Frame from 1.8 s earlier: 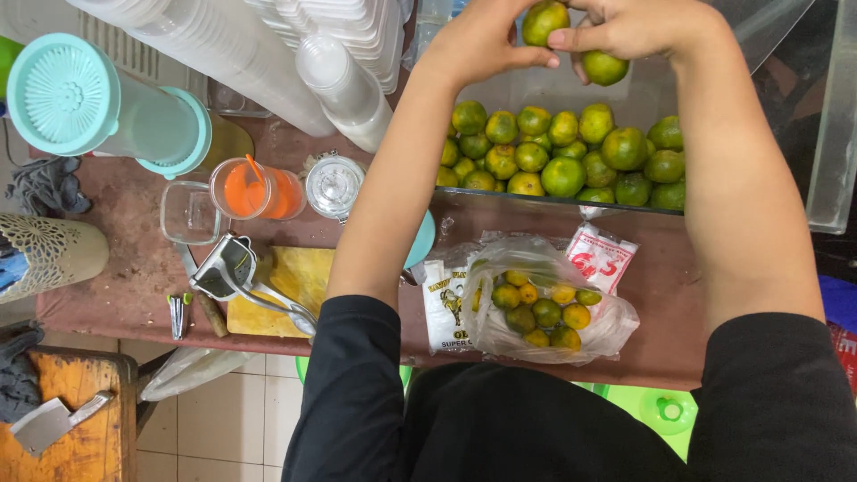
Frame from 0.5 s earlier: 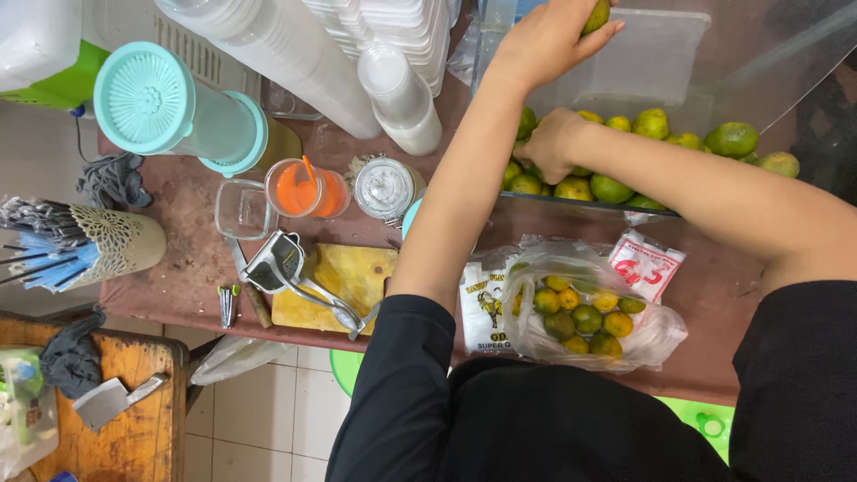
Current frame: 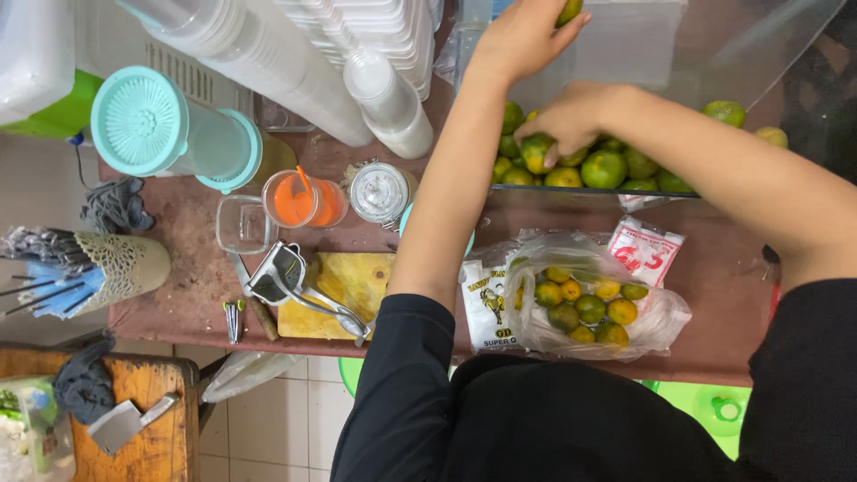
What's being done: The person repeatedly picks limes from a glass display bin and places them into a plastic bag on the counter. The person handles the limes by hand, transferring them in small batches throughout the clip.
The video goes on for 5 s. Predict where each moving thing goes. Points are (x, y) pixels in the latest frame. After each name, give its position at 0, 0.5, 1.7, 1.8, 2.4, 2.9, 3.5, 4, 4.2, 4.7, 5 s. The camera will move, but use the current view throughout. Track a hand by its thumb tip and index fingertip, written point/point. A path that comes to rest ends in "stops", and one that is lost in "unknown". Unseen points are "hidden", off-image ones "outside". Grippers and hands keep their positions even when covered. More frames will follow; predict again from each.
yellow-green lime: (568, 11) (585, 34) hidden hidden hidden hidden hidden hidden hidden hidden hidden
green lime: hidden hidden (833, 52) (838, 49) (810, 59) (780, 88) hidden hidden hidden hidden hidden
mottled green and yellow lime: (538, 151) (670, 123) (680, 97) (670, 102) (609, 139) (609, 139) hidden hidden hidden hidden hidden
left hand: (582, 20)/(561, 14) (598, 46)/(590, 36) (657, 138)/(625, 102) (647, 144)/(614, 107) (608, 125)/(612, 82) (676, 251)/(679, 224) (589, 327)/(583, 306) (586, 310)/(582, 280) (587, 305)/(575, 277) (582, 330)/(583, 299) (577, 331)/(585, 302)
right hand: (551, 167)/(523, 139) (691, 127)/(664, 99) (717, 109)/(696, 33) (719, 105)/(700, 29) (737, 88)/(708, 63) unknown

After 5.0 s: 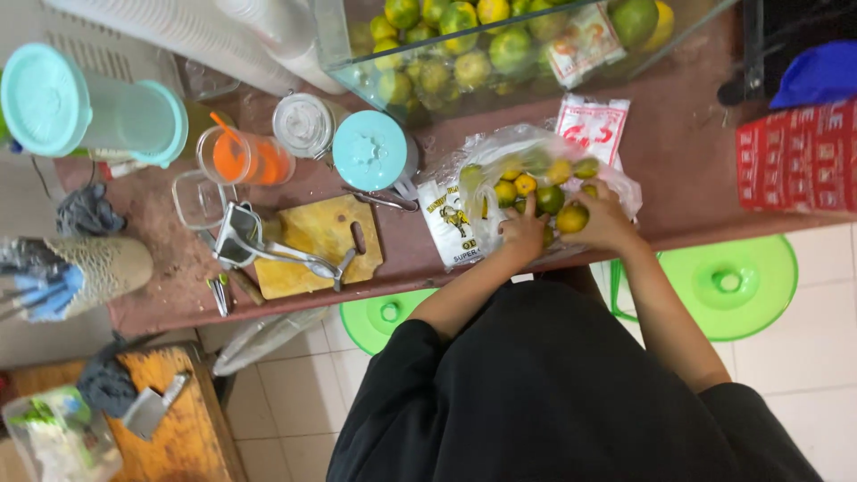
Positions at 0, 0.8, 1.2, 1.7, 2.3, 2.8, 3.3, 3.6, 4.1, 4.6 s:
handful of yellow limes: (573, 217) (591, 192) (597, 173) (610, 200) (593, 161) outside outside (512, 32) stops
handful of yellow and green limes: hidden (521, 215) (522, 204) (540, 210) (536, 228) (426, 135) outside outside outside outside
left hand: (542, 245)/(545, 217) (543, 237)/(524, 222) (488, 181)/(522, 187) (492, 205)/(535, 192) (483, 224)/(529, 206) (367, 138)/(429, 113) outside outside outside outside
right hand: (561, 242)/(568, 203) (641, 164)/(581, 176) (640, 138)/(581, 174) (632, 209)/(587, 197) (617, 114)/(598, 153) outside outside outside outside outside

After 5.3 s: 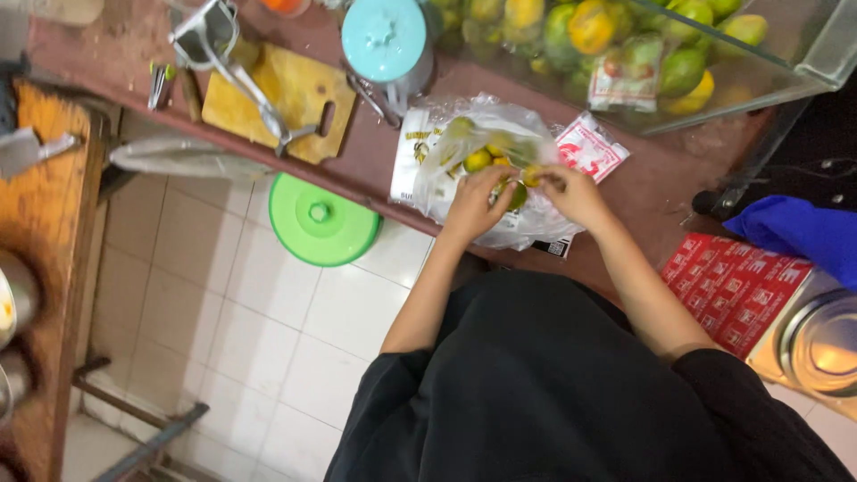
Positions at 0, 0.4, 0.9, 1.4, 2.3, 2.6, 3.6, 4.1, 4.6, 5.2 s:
translucent plastic bag: (493, 174) (497, 185) (484, 172) (485, 145) (485, 145) (485, 145) (522, 170) (533, 160) (500, 150) (512, 131)
yellow lime: (532, 175) (538, 180) (540, 176) (541, 147) (584, 163) (756, 12) (639, 40) stops
yellow-green lime: hidden hidden hidden (506, 171) outside outside hidden hidden hidden hidden
left hand: (516, 187)/(518, 173) (490, 201)/(492, 184) (462, 153)/(464, 145) (486, 130)/(509, 149) outside outside (500, 147)/(460, 106) (444, 137)/(449, 154) (406, 106)/(409, 128) (455, 153)/(480, 111)
right hand: (545, 182)/(540, 173) (540, 196)/(537, 165) (538, 192)/(536, 164) (532, 145)/(545, 131) (634, 123)/(582, 142) outside (568, 182)/(606, 139) (619, 109)/(614, 110) (593, 132)/(593, 131) (511, 156)/(523, 121)

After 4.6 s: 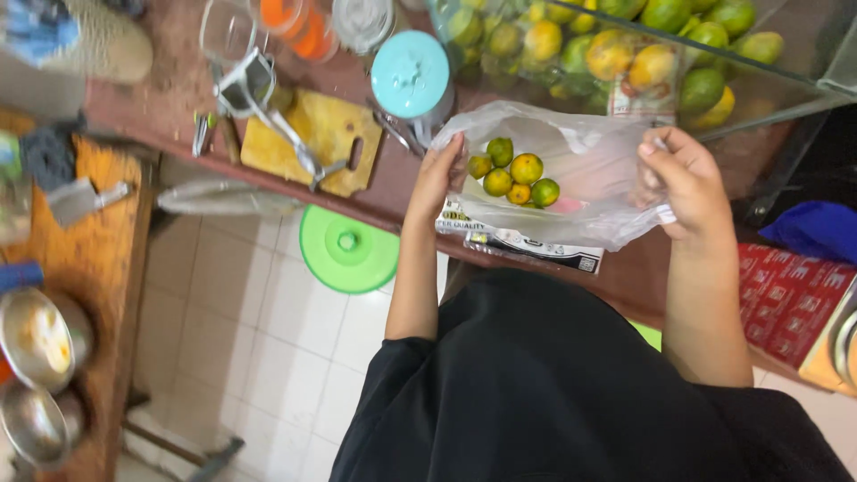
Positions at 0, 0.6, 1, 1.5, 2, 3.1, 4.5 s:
translucent plastic bag: (556, 174) (558, 153) (534, 189) (545, 183) stops
orange-yellow lime: (608, 55) (608, 55) (608, 55) (608, 55) (608, 55) outside outside
left hand: (457, 140)/(460, 160) (502, 178)/(526, 138) (481, 201)/(506, 135) (509, 41)/(519, 3) (579, 6)/outside outside outside
right hand: (646, 150)/(646, 149) (560, 177)/(570, 145) (527, 228)/(557, 178) outside (661, 47)/(606, 50) outside (577, 112)/(567, 62)

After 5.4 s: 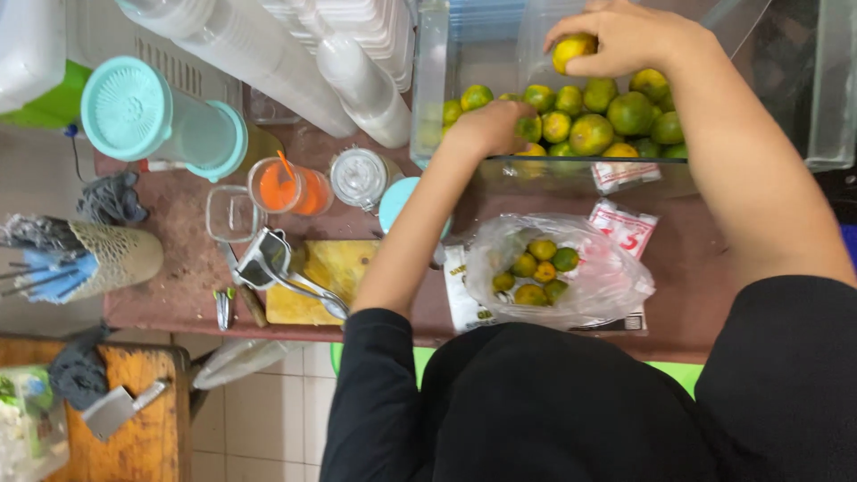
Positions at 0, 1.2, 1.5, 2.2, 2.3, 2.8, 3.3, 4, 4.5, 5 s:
orange-yellow lime: (573, 54) hidden hidden (553, 257) (549, 264) hidden hidden hidden hidden hidden
olive green lime: hidden hidden (535, 159) (511, 288) (507, 280) (507, 270) hidden hidden hidden hidden
yellow-green lime: hidden hidden hidden hidden hidden hidden hidden (632, 110) (637, 75) (676, 43)
small yellow-green lime: hidden hidden hidden hidden hidden hidden hidden hidden (533, 109) (562, 62)
left hand: (522, 151)/(531, 116) (563, 124)/(566, 64) (546, 180)/(528, 155) (525, 285)/(505, 264) (525, 280)/(505, 260) (514, 279)/(504, 253) (552, 120)/(566, 97) (529, 165)/(555, 139) (542, 119)/(548, 101) (572, 73)/(564, 73)

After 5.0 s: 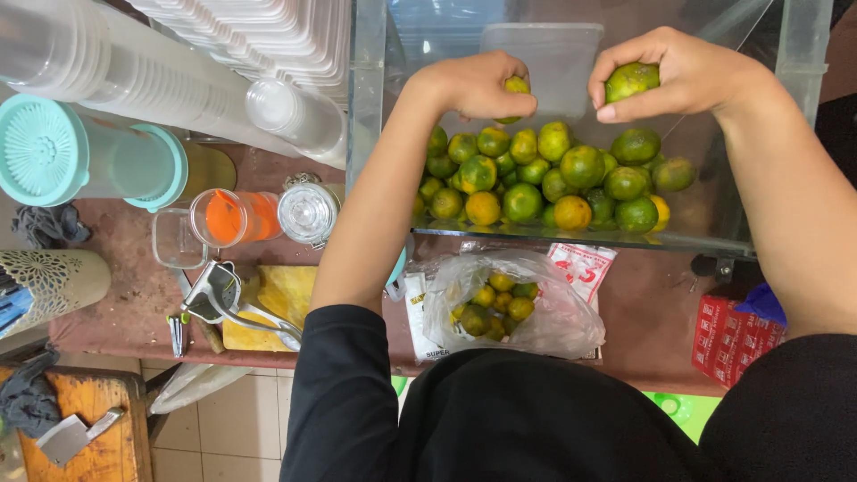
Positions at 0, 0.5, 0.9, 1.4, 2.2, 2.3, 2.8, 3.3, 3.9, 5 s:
yellow-green lime: (632, 84) (583, 122) (557, 143) (547, 143) (596, 99) (591, 103) (584, 93) (610, 175) (615, 166) (534, 342)
small yellow-green lime: (512, 98) hidden hidden hidden (496, 124) (495, 122) (478, 96) (446, 106) (446, 106) hidden
large yellow-green lime: hidden hidden hidden hidden (548, 106) (547, 105) (524, 74) (495, 84) (485, 96) (474, 305)
orange-yellow lime: (572, 213) (572, 213) (572, 213) (572, 213) (572, 213) (572, 213) (572, 213) (572, 213) (576, 175) (514, 307)
left hand: (520, 113)/(516, 107) (482, 140)/(478, 138) (476, 158)/(467, 143) (484, 165)/(473, 143) (550, 111)/(510, 126) (549, 110)/(510, 123) (542, 71)/(525, 91) (499, 109)/(491, 74) (502, 97)/(479, 106) (481, 306)/(490, 284)
right hand: (610, 118)/(603, 110) (548, 149)/(536, 129) (554, 152)/(561, 118) (549, 159)/(551, 121) (574, 143)/(539, 73) (569, 149)/(535, 80) (562, 87)/(528, 38) (583, 200)/(543, 190) (561, 186)/(591, 163) (507, 329)/(504, 286)

